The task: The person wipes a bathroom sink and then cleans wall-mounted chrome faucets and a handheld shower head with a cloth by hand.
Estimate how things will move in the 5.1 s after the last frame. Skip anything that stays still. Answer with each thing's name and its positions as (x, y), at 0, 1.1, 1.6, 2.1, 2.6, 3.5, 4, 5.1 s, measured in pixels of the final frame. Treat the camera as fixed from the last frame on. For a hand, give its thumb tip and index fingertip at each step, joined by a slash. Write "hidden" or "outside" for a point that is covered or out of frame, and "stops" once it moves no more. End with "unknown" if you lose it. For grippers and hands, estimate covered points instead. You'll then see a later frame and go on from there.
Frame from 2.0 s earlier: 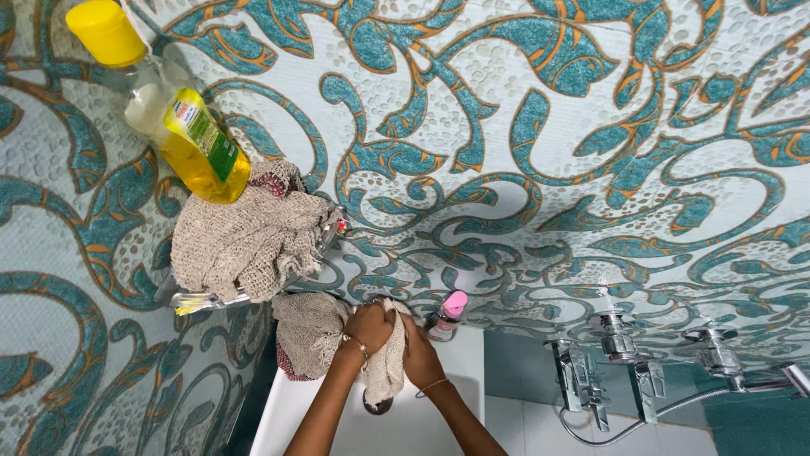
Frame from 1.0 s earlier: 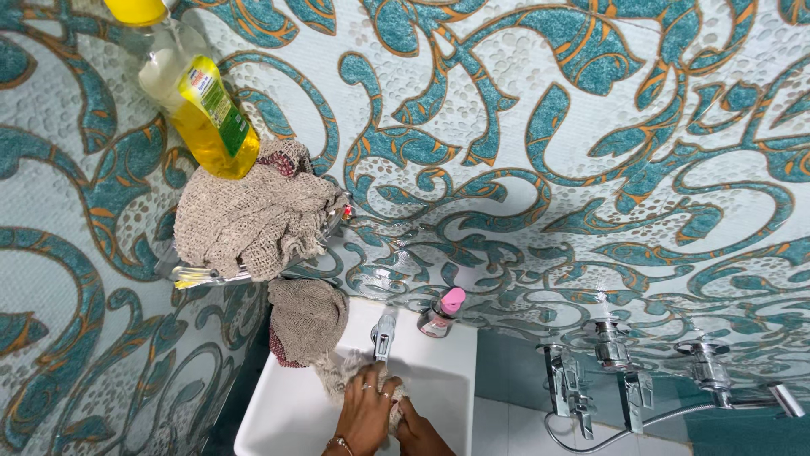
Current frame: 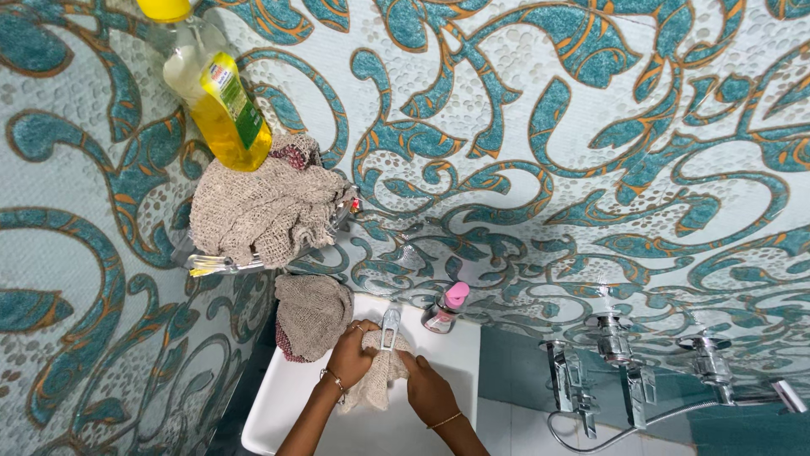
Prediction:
light beige knitted cleaning cloth: (381, 372) (384, 344) (385, 349) (373, 395) (378, 370) (396, 345) (394, 362) (367, 366)
left hand: (371, 349)/(375, 332) (393, 306)/(383, 299) (378, 334)/(370, 316) (366, 392)/(363, 370) (375, 354)/(377, 329) (399, 333)/(401, 308) (396, 342)/(400, 320) (357, 363)/(351, 352)
right hand: (414, 380)/(401, 352) (395, 326)/(404, 309) (393, 350)/(399, 324) (391, 400)/(399, 372) (390, 362)/(408, 334) (412, 341)/(415, 329) (403, 348)/(395, 350) (365, 363)/(371, 334)

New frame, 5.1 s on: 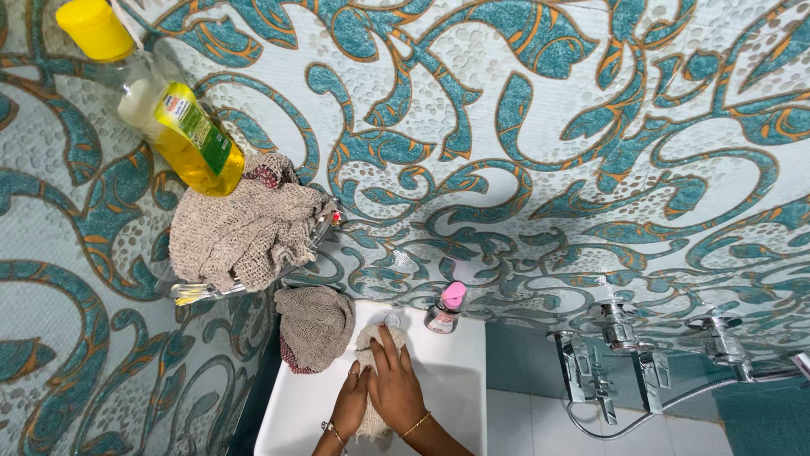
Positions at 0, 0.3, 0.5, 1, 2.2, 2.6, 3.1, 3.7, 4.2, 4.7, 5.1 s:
light beige knitted cleaning cloth: (376, 374) (375, 404) (379, 416) (382, 374) (364, 367) (374, 418) (399, 348) (396, 414) (406, 418) (385, 342) (386, 340)
left hand: (366, 371)/(360, 360) (369, 406)/(367, 395) (376, 419)/(375, 403) (377, 374)/(374, 347) (360, 372)/(358, 362) (369, 440)/(368, 431) (390, 333)/(398, 320) (388, 397)/(389, 382) (393, 427)/(389, 395) (378, 339)/(369, 315) (397, 376)/(400, 366)
right hand: (370, 372)/(375, 342) (376, 414)/(369, 395) (389, 412)/(392, 397) (402, 374)/(413, 336) (367, 373)/(367, 336) (384, 423)/(380, 408) (406, 344)/(408, 334) (402, 406)/(390, 404) (417, 425)/(415, 390) (383, 321)/(389, 295) (382, 371)/(391, 330)

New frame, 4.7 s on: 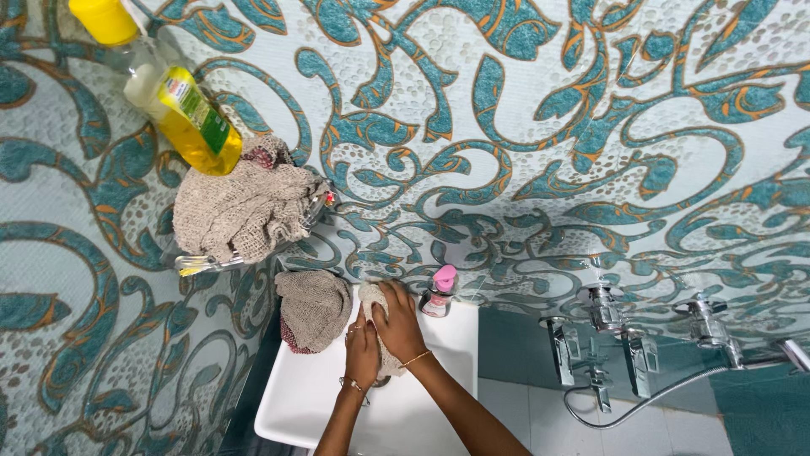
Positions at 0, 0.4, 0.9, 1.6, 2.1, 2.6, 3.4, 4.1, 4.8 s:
light beige knitted cleaning cloth: (376, 327) (378, 325) (377, 390) (412, 369) (422, 383) (400, 319) (424, 389) (409, 358) (388, 379)
left hand: (370, 324)/(362, 301) (388, 361)/(392, 352) (422, 412)/(398, 382) (391, 365)/(367, 330) (395, 357)/(386, 327) (392, 357)/(383, 330) (382, 378)/(374, 334) (350, 400)/(331, 368) (346, 396)/(316, 379)
right hand: (374, 306)/(381, 281) (371, 353)/(382, 314) (408, 426)/(393, 405) (416, 347)/(400, 328) (421, 374)/(413, 355) (400, 341)/(406, 300) (415, 364)/(406, 351) (424, 343)/(426, 314) (408, 399)/(395, 379)

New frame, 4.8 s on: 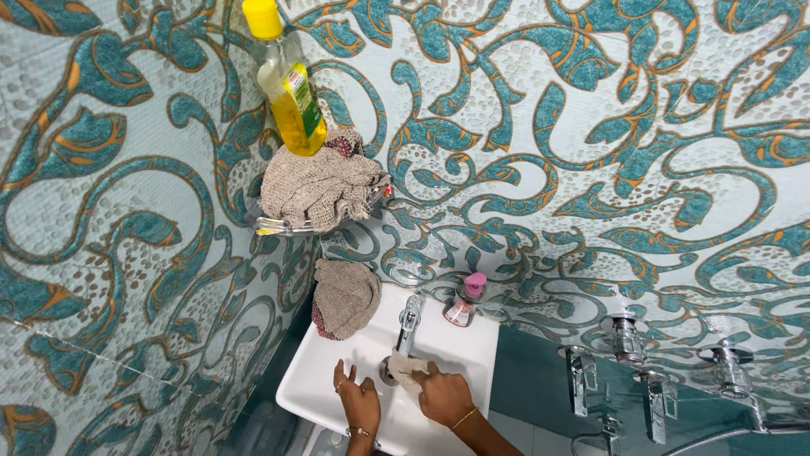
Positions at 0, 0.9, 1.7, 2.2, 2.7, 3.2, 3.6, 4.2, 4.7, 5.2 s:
light beige knitted cleaning cloth: (409, 374) (384, 344) (374, 384) (407, 349) (457, 421) (491, 441) outside outside (613, 393) (645, 347)
left hand: (366, 385)/(340, 364) (349, 355)/(352, 348) (367, 370)/(374, 367) (399, 392)/(403, 392) (438, 449)/(440, 446) (497, 438)/(492, 422) (521, 440)/(516, 416) (554, 424)/(551, 422) (564, 361)/(535, 355) (654, 370)/(629, 333)
right hand: (426, 395)/(415, 376) (372, 331)/(392, 302) (367, 349)/(380, 347) (423, 326)/(415, 322) (481, 409)/(460, 404) outside/(498, 437) outside outside (663, 411)/(659, 384) (674, 354)/(668, 337)

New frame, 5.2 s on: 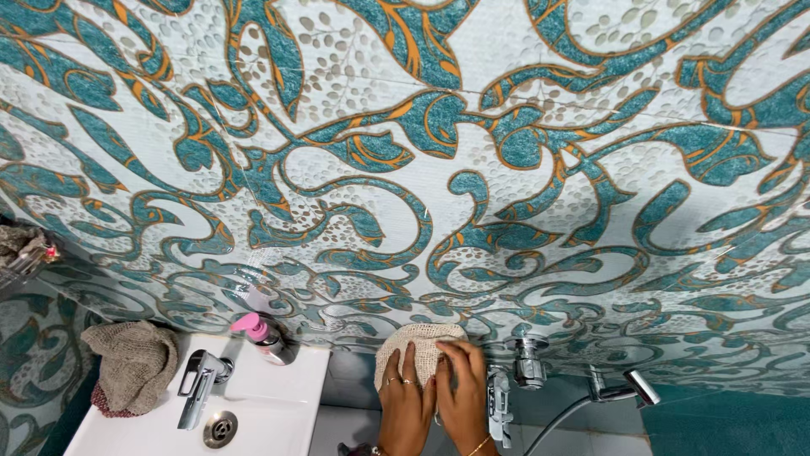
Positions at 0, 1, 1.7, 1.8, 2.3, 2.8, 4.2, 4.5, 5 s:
light beige knitted cleaning cloth: (419, 358) (430, 354) (440, 394) (451, 395) (454, 362) (481, 373) (435, 433) (448, 394) (431, 401)
left hand: (433, 381)/(409, 345) (424, 390)/(395, 360) (454, 424)/(443, 405) (460, 430)/(446, 411) (455, 388)/(420, 359) (449, 355)/(438, 341) (411, 353)/(421, 354) (409, 356)/(415, 356) (403, 361)/(416, 355)
right hand: (440, 363)/(438, 346) (422, 385)/(412, 362) (453, 414)/(445, 388) (462, 418)/(451, 396) (452, 400)/(448, 370) (483, 378)/(487, 358) (442, 433)/(426, 404) (463, 383)/(491, 365) (438, 406)/(434, 374)

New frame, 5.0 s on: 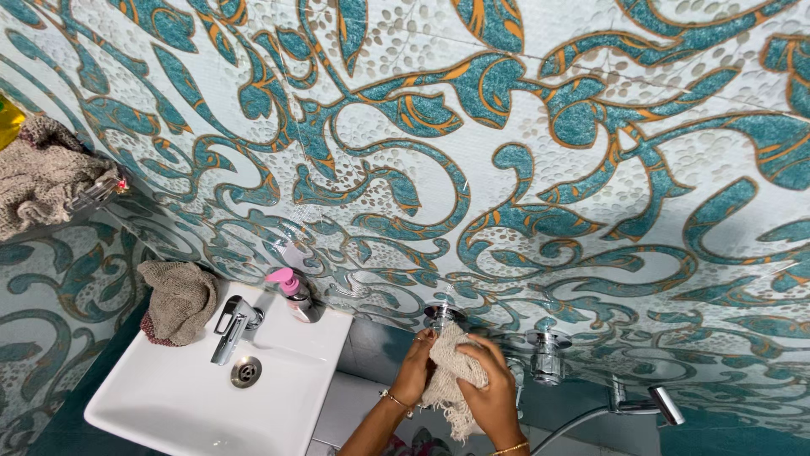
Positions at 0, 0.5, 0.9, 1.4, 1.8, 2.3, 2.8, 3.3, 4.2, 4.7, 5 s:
light beige knitted cleaning cloth: (454, 375) (456, 344) (490, 373) (466, 327) (455, 345) (460, 329) (458, 333) (460, 328) (443, 336) (435, 345) (445, 357)
left hand: (429, 336)/(441, 332) (433, 337)/(442, 327) (476, 384)/(473, 373) (455, 308)/(431, 291) (457, 346)/(435, 321) (450, 333)/(437, 311) (463, 357)/(449, 322) (461, 336)/(444, 314) (448, 337)/(434, 315) (466, 364)/(472, 331) (465, 379)/(469, 347)
right hand: (461, 381)/(460, 349) (463, 362)/(459, 326) (488, 362)/(504, 335) (456, 356)/(475, 315) (453, 376)/(456, 352) (453, 341)/(452, 320) (449, 371)/(465, 335) (450, 350)/(460, 322) (450, 349)/(441, 324) (444, 369)/(466, 343) (456, 394)/(465, 362)

